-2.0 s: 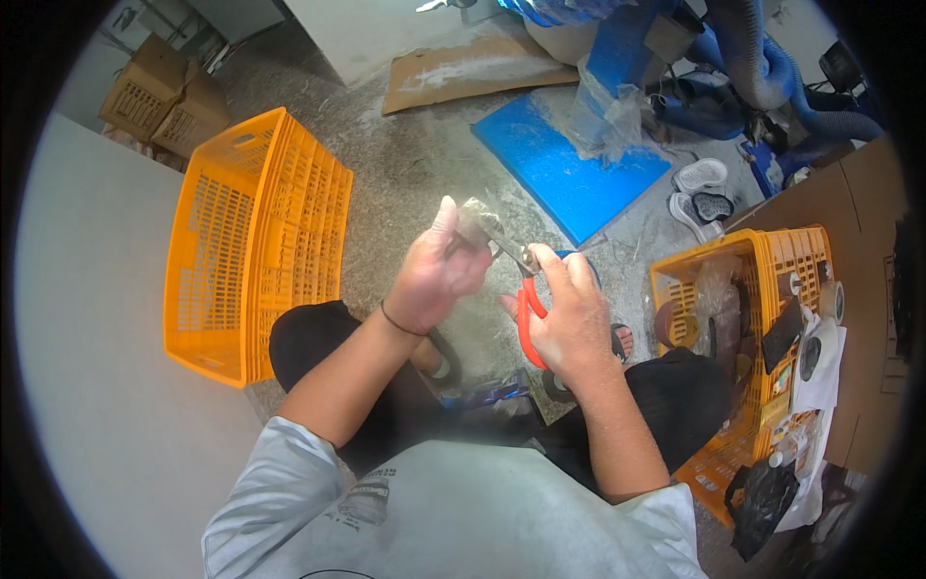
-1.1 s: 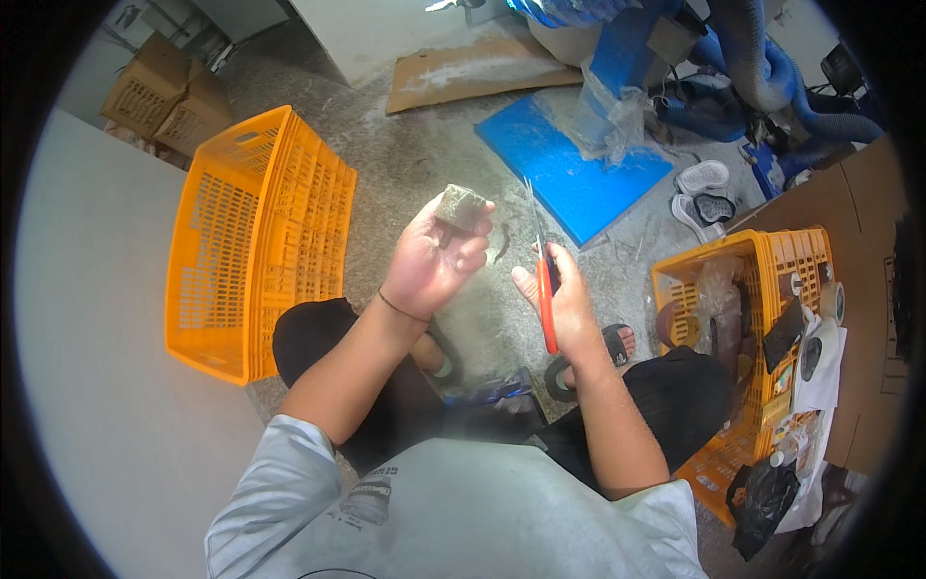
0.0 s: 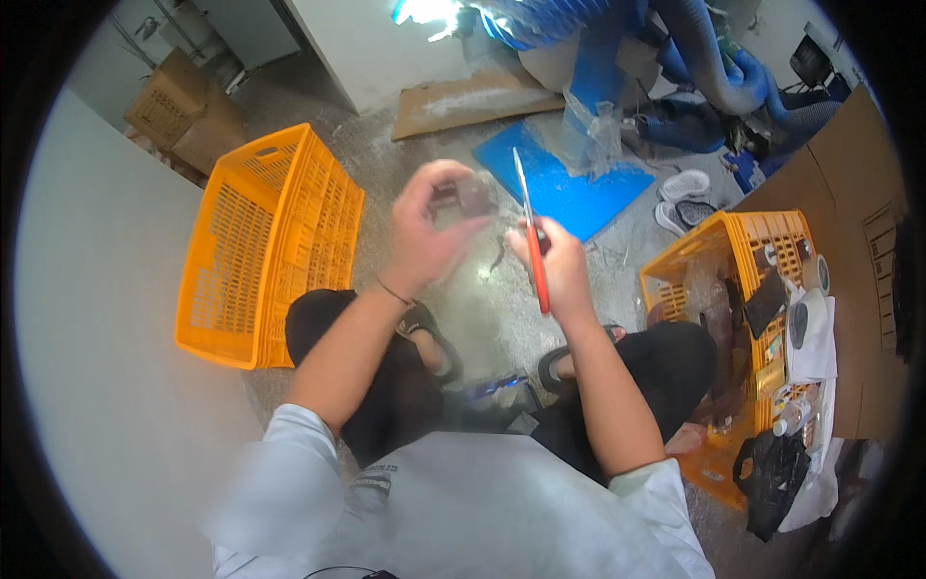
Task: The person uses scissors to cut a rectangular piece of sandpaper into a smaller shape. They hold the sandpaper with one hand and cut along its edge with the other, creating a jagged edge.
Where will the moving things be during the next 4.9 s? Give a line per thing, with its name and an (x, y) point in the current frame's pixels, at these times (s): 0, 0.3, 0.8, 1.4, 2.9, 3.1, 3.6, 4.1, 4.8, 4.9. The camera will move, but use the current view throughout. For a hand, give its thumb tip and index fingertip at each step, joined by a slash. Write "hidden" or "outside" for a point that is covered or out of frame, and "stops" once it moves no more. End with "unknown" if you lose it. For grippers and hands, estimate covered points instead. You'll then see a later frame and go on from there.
red and blue handled scissors: (532, 239) (528, 285) (538, 301) (534, 315) stops
small sanding drum: (472, 195) (468, 173) (491, 163) (497, 123) (481, 69) (473, 67) (459, 68) stops
left hand: (482, 218)/(465, 171) (477, 197)/(475, 161) (485, 180)/(497, 155) (491, 131)/(488, 111) (443, 87)/(442, 81) (423, 69)/(434, 75) (421, 47)/(428, 48) (428, 52)/(424, 42) (411, 44)/(423, 55) (403, 41)/(425, 58)
right hand: (509, 241)/(523, 234) (526, 284)/(537, 279) (521, 287)/(526, 291) (512, 133)/(496, 126) (495, 64)/(471, 58) (488, 67)/(470, 61) (475, 65)/(461, 65) stops

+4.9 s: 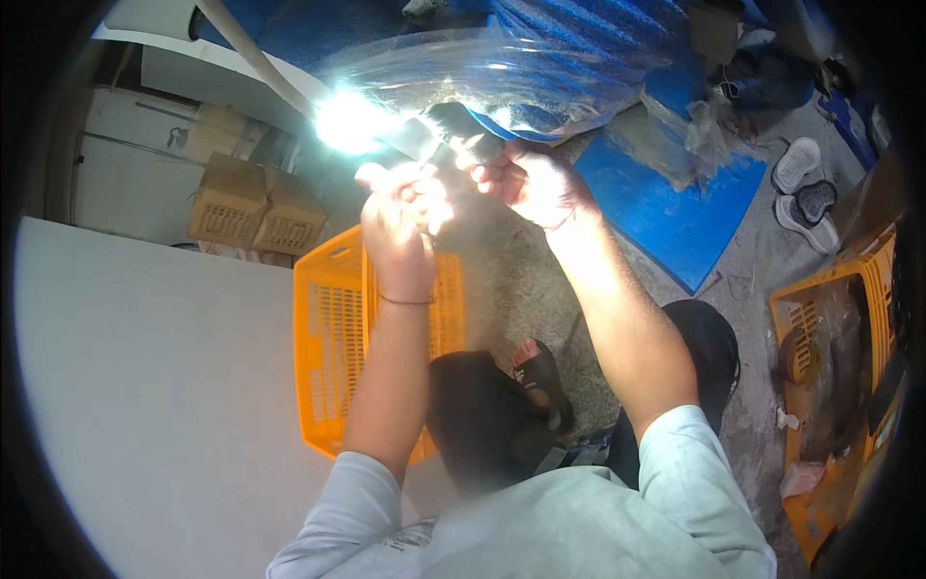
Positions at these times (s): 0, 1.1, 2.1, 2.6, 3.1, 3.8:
T-shaped metal chuck key: (431, 156) (447, 147) (446, 154) (447, 165) (421, 156) (637, 302)
left hand: (387, 163)/(434, 164) (439, 146)/(438, 147) (441, 138)/(450, 155) (442, 141)/(443, 142) (428, 156)/(434, 167) (637, 307)/(631, 309)
right hand: (509, 141)/(480, 145) (503, 123)/(471, 133) (508, 128)/(479, 128) (506, 123)/(474, 132) (520, 131)/(487, 142) (776, 360)/(774, 352)

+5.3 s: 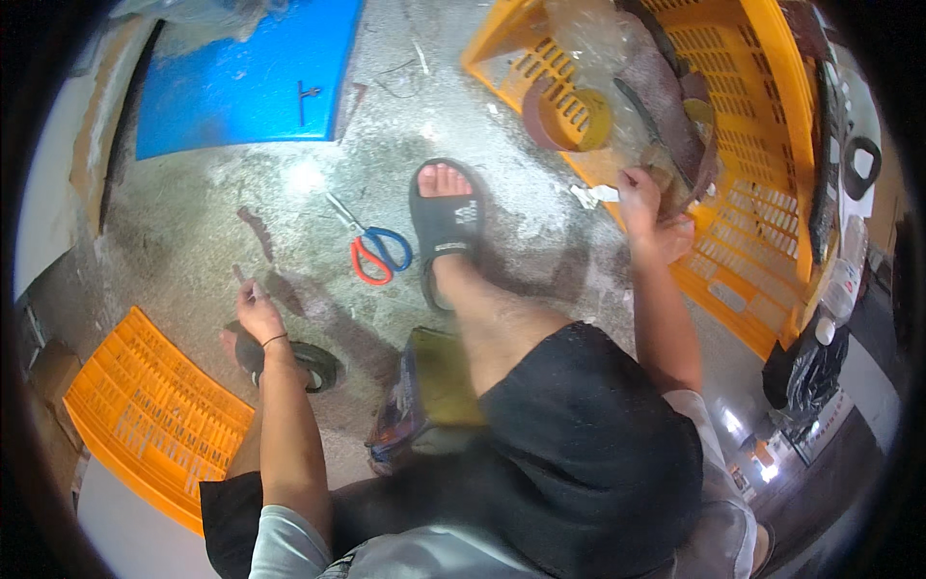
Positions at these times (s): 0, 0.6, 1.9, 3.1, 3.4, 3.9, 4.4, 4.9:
wide maroon sandpaper belt with yellow backing: (658, 101) (663, 109) (478, 209) (348, 164) (361, 154) (354, 151) (351, 153) (344, 161)
worn jagged sandpaper strip: (256, 232) (256, 232) (256, 232) (368, 200) (385, 204) (414, 200) (418, 216) (421, 223)
left hand: (255, 283)/(252, 281) (250, 275)/(247, 272) (257, 291)/(246, 292) (358, 233)/(360, 225) (362, 236)/(375, 248) (394, 233)/(405, 237) (402, 244)/(403, 253) (412, 257)/(416, 262)
right hand: (619, 173)/(623, 173) (693, 172)/(698, 179) (659, 242)/(629, 225) (408, 141)/(412, 130) (406, 138)/(409, 128) (421, 127)/(423, 125) (416, 191)/(417, 179) (422, 198)/(439, 202)

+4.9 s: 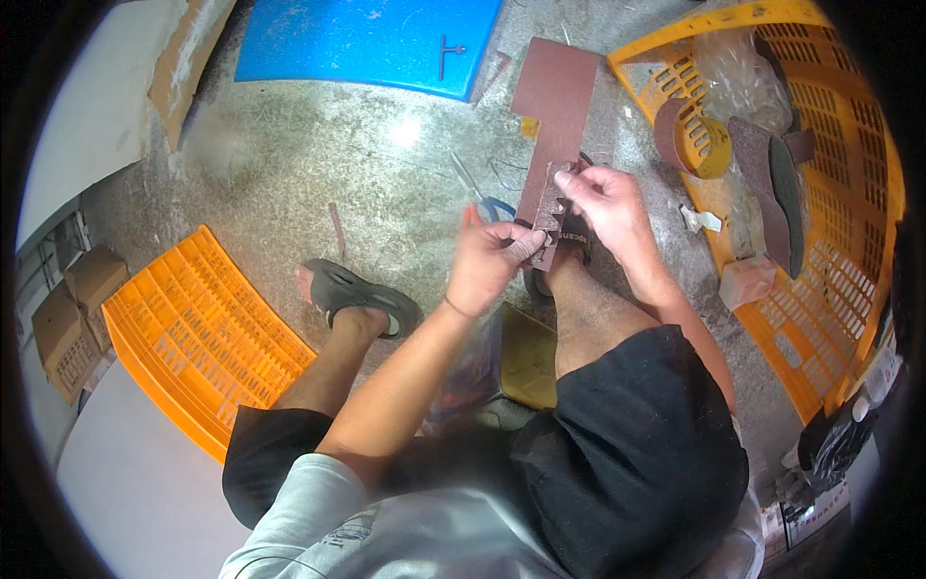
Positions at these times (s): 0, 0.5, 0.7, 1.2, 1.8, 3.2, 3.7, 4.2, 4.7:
worn jagged sandpaper strip: (551, 207) (563, 198) (563, 195) (562, 190) (559, 196) (561, 207) stops
left hand: (535, 238)/(537, 244) (551, 252)/(563, 240) (550, 252)/(563, 226) (547, 244)/(554, 212) (546, 251)/(551, 224) (546, 255)/(556, 231) stops
right hand: (559, 183)/(573, 191) (561, 181)/(577, 153) (562, 176)/(575, 149) (559, 170)/(571, 146) (556, 177)/(555, 145) (559, 166)/(568, 154) (556, 164)/(575, 142) (557, 161)/(558, 150) (553, 158)/(555, 148)

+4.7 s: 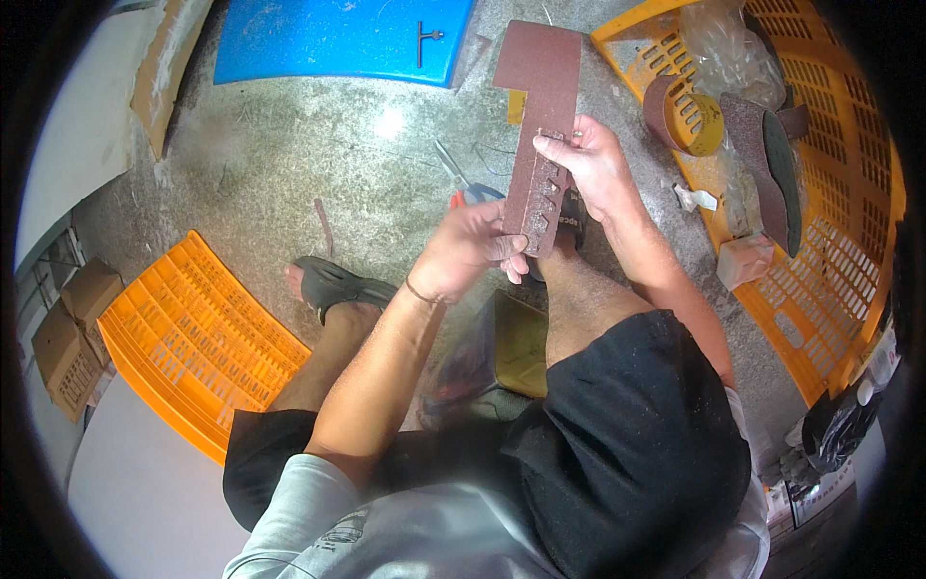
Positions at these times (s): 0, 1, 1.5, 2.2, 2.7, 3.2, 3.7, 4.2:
wide maroon sandpaper belt with yellow backing: (543, 119) (541, 119) (537, 122) (536, 122) (536, 122) (539, 118) (535, 115) (509, 96)
worn jagged sandpaper strip: (544, 193) (542, 194) (541, 191) (537, 191) (536, 193) (535, 191) (525, 185) (504, 167)
left hand: (528, 244)/(539, 217) (529, 249)/(538, 218) (531, 251)/(541, 206) (529, 247)/(536, 205) (528, 246)/(536, 204) (521, 244)/(532, 206) (509, 230)/(510, 193) (498, 126)/(503, 129)
right hand: (538, 140)/(540, 129) (534, 143)/(534, 128) (529, 147)/(532, 131) (525, 152)/(531, 130) (532, 161)/(531, 134) (534, 154)/(529, 141) (524, 153)/(521, 136) (503, 138)/(501, 113)

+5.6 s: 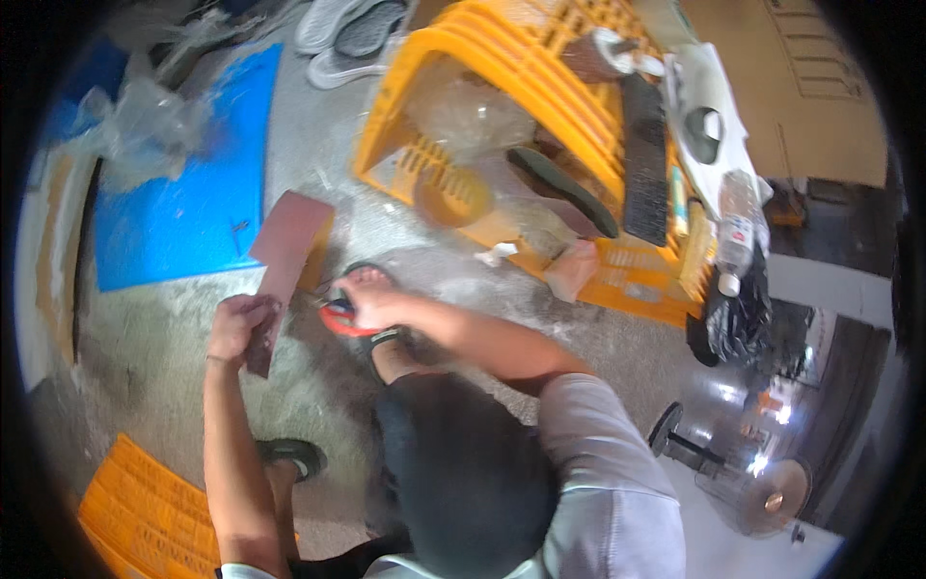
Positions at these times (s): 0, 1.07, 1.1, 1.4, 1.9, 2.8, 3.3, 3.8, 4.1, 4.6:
red and blue handled scissors: (342, 308) (360, 312) (360, 313) (355, 315) (352, 313) (349, 318) (354, 316) stops
wide maroon sandpaper belt with yellow backing: (287, 261) (312, 264) stops
worn jagged sandpaper strip: (263, 339) (314, 308) (314, 309) (313, 309) (314, 308) (310, 312) (313, 313) (315, 318) (314, 321) (310, 341)
left hand: (266, 309)/(273, 305) (303, 313)/(303, 309) (305, 314)/(304, 309) (307, 315)/(307, 316) (306, 315)/(306, 312) (304, 317)/(307, 317) (306, 317)/(310, 314) (308, 317)/(311, 315) (307, 316)/(309, 314) (301, 314)/(304, 309)
right hand: (354, 333)/(345, 290) (352, 324)/(371, 326) (350, 324)/(369, 325) (344, 327)/(364, 326) (340, 324)/(362, 325) (339, 332)/(365, 332) (341, 332)/(367, 328) (353, 332)/(366, 327) stops

